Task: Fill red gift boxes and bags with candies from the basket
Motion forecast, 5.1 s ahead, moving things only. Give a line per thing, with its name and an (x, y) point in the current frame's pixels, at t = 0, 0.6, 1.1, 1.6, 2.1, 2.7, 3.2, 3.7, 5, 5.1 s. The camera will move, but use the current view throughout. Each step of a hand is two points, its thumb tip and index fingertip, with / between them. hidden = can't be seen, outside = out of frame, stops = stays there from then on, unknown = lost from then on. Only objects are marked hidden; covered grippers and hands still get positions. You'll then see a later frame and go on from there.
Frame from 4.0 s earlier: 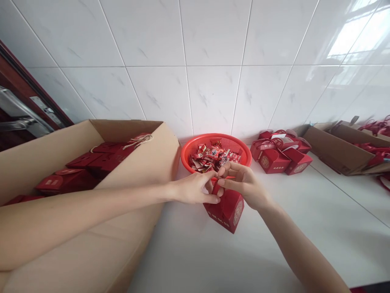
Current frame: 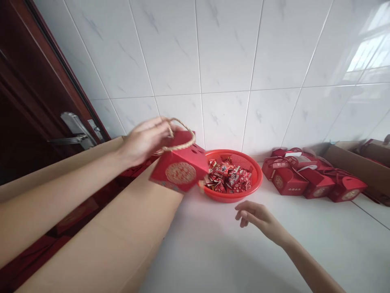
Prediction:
red gift box with tan rope handles: (180, 165) (224, 223) (227, 228) (227, 229) (227, 228) (227, 227) (224, 224) (222, 222) (219, 222) (219, 222)
left hand: (171, 124)/(174, 128) (227, 187)/(227, 193) (228, 222)/(228, 227) (217, 224)/(212, 223) (213, 228)/(214, 226) (225, 222)/(214, 232) (219, 239)/(228, 208) (216, 239)/(219, 220) (214, 163)/(205, 172) (214, 163)/(205, 172)
right hand: (242, 210)/(236, 212) (236, 210)/(232, 208) (238, 212)/(235, 215) (237, 210)/(237, 218) (261, 230)/(243, 219) (230, 227)/(236, 228) (229, 241)/(231, 219) (247, 172)/(243, 171) (233, 178)/(232, 174) (235, 175)/(231, 169)

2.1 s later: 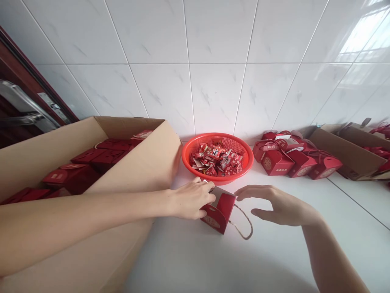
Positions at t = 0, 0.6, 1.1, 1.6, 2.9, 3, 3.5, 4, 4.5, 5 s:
red gift box with tan rope handles: (218, 210) (218, 209) (215, 207) (213, 205) stops
bunch of red and white wrapped candies: hidden hidden hidden hidden (203, 151) (203, 153) (203, 157) (202, 161) (203, 164) (204, 166)
left hand: (204, 211)/(205, 209) (216, 205)/(205, 215) (209, 220)/(219, 191) (207, 221)/(209, 203) (205, 146)/(195, 156) (205, 147)/(194, 156) (204, 152)/(192, 160) (204, 157)/(190, 160) (204, 160)/(193, 165) (206, 162)/(191, 164)
right hand: (251, 209)/(234, 200) (221, 209)/(226, 209) (219, 221)/(221, 201) (238, 156)/(235, 155) (224, 162)/(223, 157) (225, 159)/(222, 153) (236, 146)/(235, 140) (233, 160)/(223, 153) (231, 159)/(225, 156) (227, 159)/(221, 157)

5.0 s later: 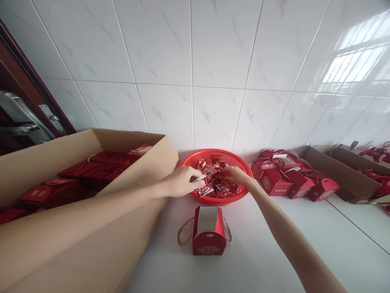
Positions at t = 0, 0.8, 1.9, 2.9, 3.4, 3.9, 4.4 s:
left hand: (207, 182)/(191, 185) (205, 186)/(192, 188) (210, 178)/(200, 185) stops
right hand: (226, 177)/(220, 174) (226, 167)/(227, 174) (217, 175)/(215, 182) (227, 183)/(226, 181) (224, 188)/(218, 191) (223, 186)/(216, 183) (223, 197)/(214, 191)

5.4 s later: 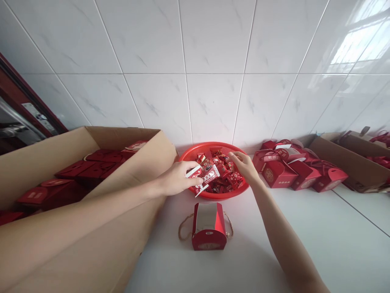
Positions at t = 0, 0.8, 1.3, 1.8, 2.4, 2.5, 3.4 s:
bunch of red and white wrapped candies: (204, 178) (204, 178) (199, 192) (197, 191) (196, 188) (196, 188) hidden
orange-red wrapped candies: hidden (224, 168) (229, 192) (215, 204) (212, 210) (211, 212) hidden
left hand: (205, 181)/(199, 180) (208, 182)/(202, 181) (207, 191)/(198, 190) (203, 191)/(197, 193) (200, 188)/(192, 188) (200, 188)/(192, 187) (209, 210)/(207, 214)
right hand: (228, 153)/(227, 157) (222, 172)/(217, 168) (221, 200)/(217, 199) (208, 211)/(202, 214) (213, 213)/(205, 215) (213, 213)/(207, 218) (222, 186)/(221, 179)

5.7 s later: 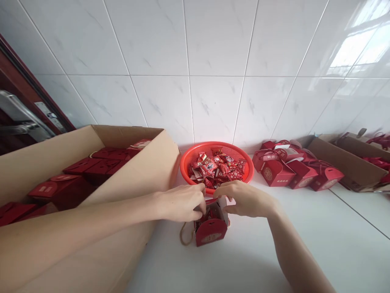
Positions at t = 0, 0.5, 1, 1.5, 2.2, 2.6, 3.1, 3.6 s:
red gift box with tan rope handles: (210, 224) (202, 228) (198, 231) (197, 232) (197, 231) (203, 233) (205, 238) (210, 240)
left hand: (199, 214)/(200, 223) (193, 230)/(185, 213) (189, 220)/(185, 216) (194, 222)/(202, 212) (199, 226)/(190, 220) (200, 228)/(200, 218) (206, 233)/(205, 209) (200, 233)/(211, 199)

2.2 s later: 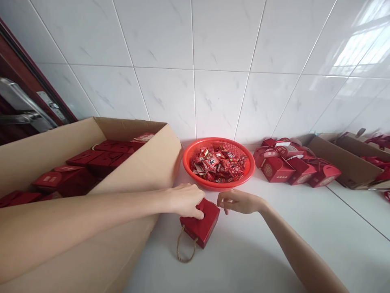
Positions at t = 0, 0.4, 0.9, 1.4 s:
red gift box with tan rope handles: (200, 221) (205, 223) (208, 226) (213, 227)
left hand: (202, 217)/(193, 211) (203, 219)/(203, 209) (208, 223)/(207, 201) (204, 222)/(213, 192)
right hand: (222, 204)/(220, 211) (221, 214)/(220, 218) (232, 208)/(228, 208) (219, 221)/(214, 215)

